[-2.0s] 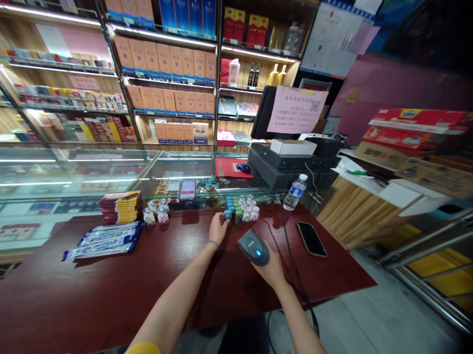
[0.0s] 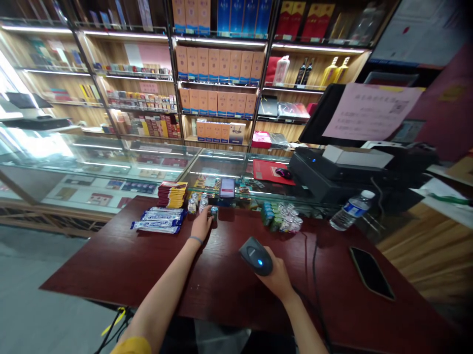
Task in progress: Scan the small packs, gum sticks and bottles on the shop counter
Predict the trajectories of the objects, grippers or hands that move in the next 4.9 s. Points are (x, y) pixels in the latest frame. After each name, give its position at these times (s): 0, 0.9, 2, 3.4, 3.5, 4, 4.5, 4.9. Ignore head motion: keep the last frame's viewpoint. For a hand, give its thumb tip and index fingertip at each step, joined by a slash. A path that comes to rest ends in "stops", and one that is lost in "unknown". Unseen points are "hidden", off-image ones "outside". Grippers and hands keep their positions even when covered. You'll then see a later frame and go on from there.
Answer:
grey handheld barcode scanner: (256, 257) (257, 256) (288, 258) (263, 257) (253, 259) (242, 266) (246, 262) (250, 260)
blue-green gum pack: (214, 211) (212, 202) (216, 201) hidden hidden hidden hidden hidden
blue-green gum pack: hidden hidden (271, 215) (215, 224) (209, 223) (207, 223) (211, 221) (214, 209)
left hand: (213, 219)/(212, 208) (213, 205)/(216, 201) (256, 227)/(256, 217) (213, 218)/(214, 212) (208, 217)/(210, 213) (206, 216)/(210, 214) (211, 216)/(209, 207) (216, 207)/(215, 204)
right hand: (257, 266)/(257, 254) (258, 266)/(257, 252) (287, 269)/(288, 257) (264, 267)/(265, 253) (255, 269)/(256, 253) (247, 275)/(245, 263) (249, 272)/(248, 256) (251, 271)/(252, 256)

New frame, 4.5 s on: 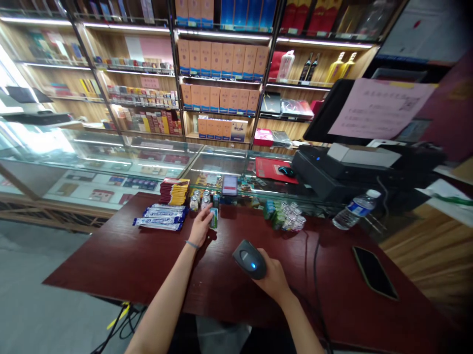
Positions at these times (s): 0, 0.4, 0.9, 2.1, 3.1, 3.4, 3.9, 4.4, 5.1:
grey handheld barcode scanner: (249, 260) (253, 257) (256, 257) (272, 257) (307, 262) (303, 261) (258, 258) (252, 261) (259, 259)
blue-green gum pack: (214, 218) (217, 205) (213, 199) (215, 202) (217, 202) (217, 202) hidden hidden hidden
green gum pack: hidden hidden hidden (283, 219) (283, 220) (265, 225) (218, 220) (218, 220) (226, 206)
left hand: (213, 213)/(212, 204) (218, 204)/(218, 201) (216, 202)/(216, 202) (217, 202)/(216, 197) (279, 226)/(282, 218) (261, 225)/(259, 215) (216, 217)/(218, 212) (215, 216)/(218, 211) (224, 208)/(226, 201)
right hand: (252, 269)/(251, 253) (254, 268)/(255, 254) (257, 266)/(256, 255) (272, 268)/(272, 254) (307, 272)/(307, 261) (301, 270)/(302, 259) (261, 269)/(261, 251) (256, 271)/(256, 257) (260, 269)/(261, 255)

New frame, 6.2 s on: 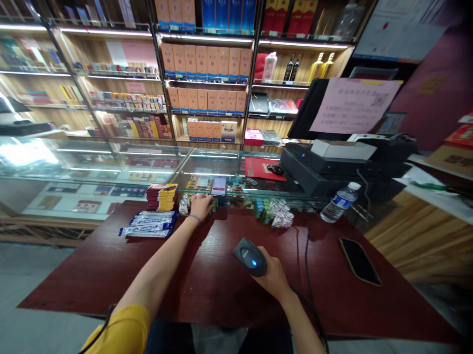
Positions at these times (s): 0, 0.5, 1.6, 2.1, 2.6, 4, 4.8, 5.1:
grey handheld barcode scanner: (250, 258) (251, 257) (277, 255) (297, 260) (288, 259) (243, 261) (249, 260) (252, 259)
green gum pack: hidden hidden (270, 216) (272, 216) (253, 220) (213, 214) (212, 208) (212, 207)
left hand: (213, 205)/(213, 200) (212, 203)/(213, 199) (243, 213)/(246, 207) (269, 221)/(274, 211) (251, 219)/(251, 214) (213, 213)/(211, 211) (213, 206)/(213, 205) (214, 207)/(213, 204)
right hand: (251, 268)/(252, 254) (253, 268)/(252, 253) (278, 267)/(279, 256) (298, 272)/(298, 260) (289, 270)/(289, 258) (245, 273)/(245, 257) (250, 272)/(250, 257) (254, 271)/(254, 256)

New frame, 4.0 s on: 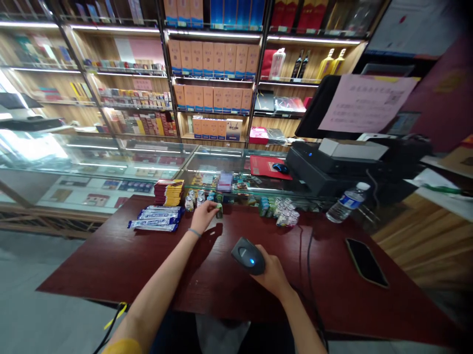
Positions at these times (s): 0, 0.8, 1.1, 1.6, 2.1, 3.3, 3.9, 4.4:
grey handheld barcode scanner: (248, 257) (254, 257) (257, 256) (285, 250) (299, 255) (247, 262) (250, 259) (251, 257)
blue-green gum pack: hidden hidden hidden (266, 208) (266, 207) (213, 222) (216, 220) (211, 208)
left hand: (219, 210)/(217, 208) (219, 203)/(218, 202) (219, 203)/(219, 201) (251, 211)/(254, 201) (265, 213)/(269, 206) (212, 214)/(216, 210) (213, 214)/(213, 209) (210, 210)/(210, 207)
right hand: (250, 268)/(250, 253) (256, 267)/(256, 253) (260, 268)/(259, 253) (286, 261)/(287, 250) (298, 266)/(301, 256) (250, 271)/(249, 256) (253, 269)/(252, 253) (253, 268)/(253, 252)

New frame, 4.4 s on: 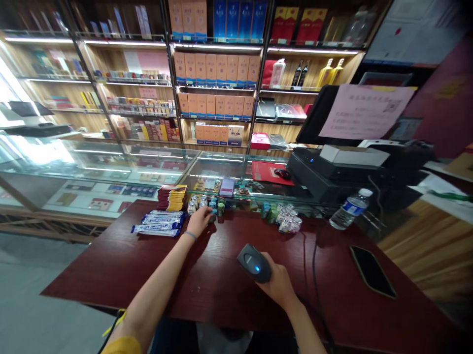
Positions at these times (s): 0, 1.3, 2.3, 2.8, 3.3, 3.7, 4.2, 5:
grey handheld barcode scanner: (253, 264) (255, 263) (305, 259) (305, 259) (285, 258) (256, 262) (253, 263) (258, 260)
blue-green gum pack: (266, 207) (266, 207) (266, 207) (266, 209) (243, 221) (220, 220) (220, 222) (211, 215)
left hand: (212, 215)/(212, 212) (210, 211)/(213, 206) (265, 219)/(263, 210) (265, 213)/(263, 209) (242, 221)/(240, 217) (219, 221)/(219, 219) (218, 221)/(220, 218) (212, 220)/(210, 214)
right hand: (256, 275)/(255, 258) (257, 274)/(257, 258) (306, 272)/(306, 258) (305, 271)/(305, 257) (286, 269)/(287, 258) (258, 272)/(259, 253) (256, 275)/(256, 260) (261, 271)/(259, 255)

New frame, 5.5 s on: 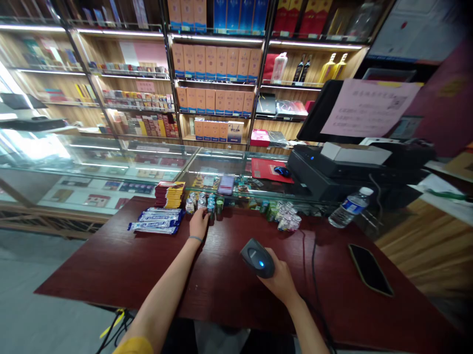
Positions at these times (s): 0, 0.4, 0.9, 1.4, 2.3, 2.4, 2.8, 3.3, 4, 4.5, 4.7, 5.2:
grey handheld barcode scanner: (257, 259) (258, 257) (260, 258) (285, 258) (303, 260) (302, 260) (292, 259) (255, 271) (256, 271) (265, 262) stops
green gum pack: hidden hidden hidden (274, 214) (269, 214) (269, 214) (252, 222) (217, 219) (217, 217) (217, 213) (218, 214) (219, 210)
left hand: (210, 215)/(208, 210) (210, 213)/(208, 207) (208, 215)/(206, 208) (245, 222)/(243, 216) (273, 217)/(270, 214) (273, 218)/(270, 214) (250, 222)/(248, 217) (216, 219)/(217, 216) (215, 218)/(217, 216) (217, 218)/(215, 211) stops
right hand: (259, 270)/(258, 254) (259, 269)/(259, 253) (261, 270)/(260, 253) (286, 271)/(287, 257) (303, 272)/(304, 260) (302, 272)/(304, 259) (293, 270)/(293, 256) (262, 279)/(260, 259) (263, 280)/(260, 261) (267, 272)/(266, 256) stops

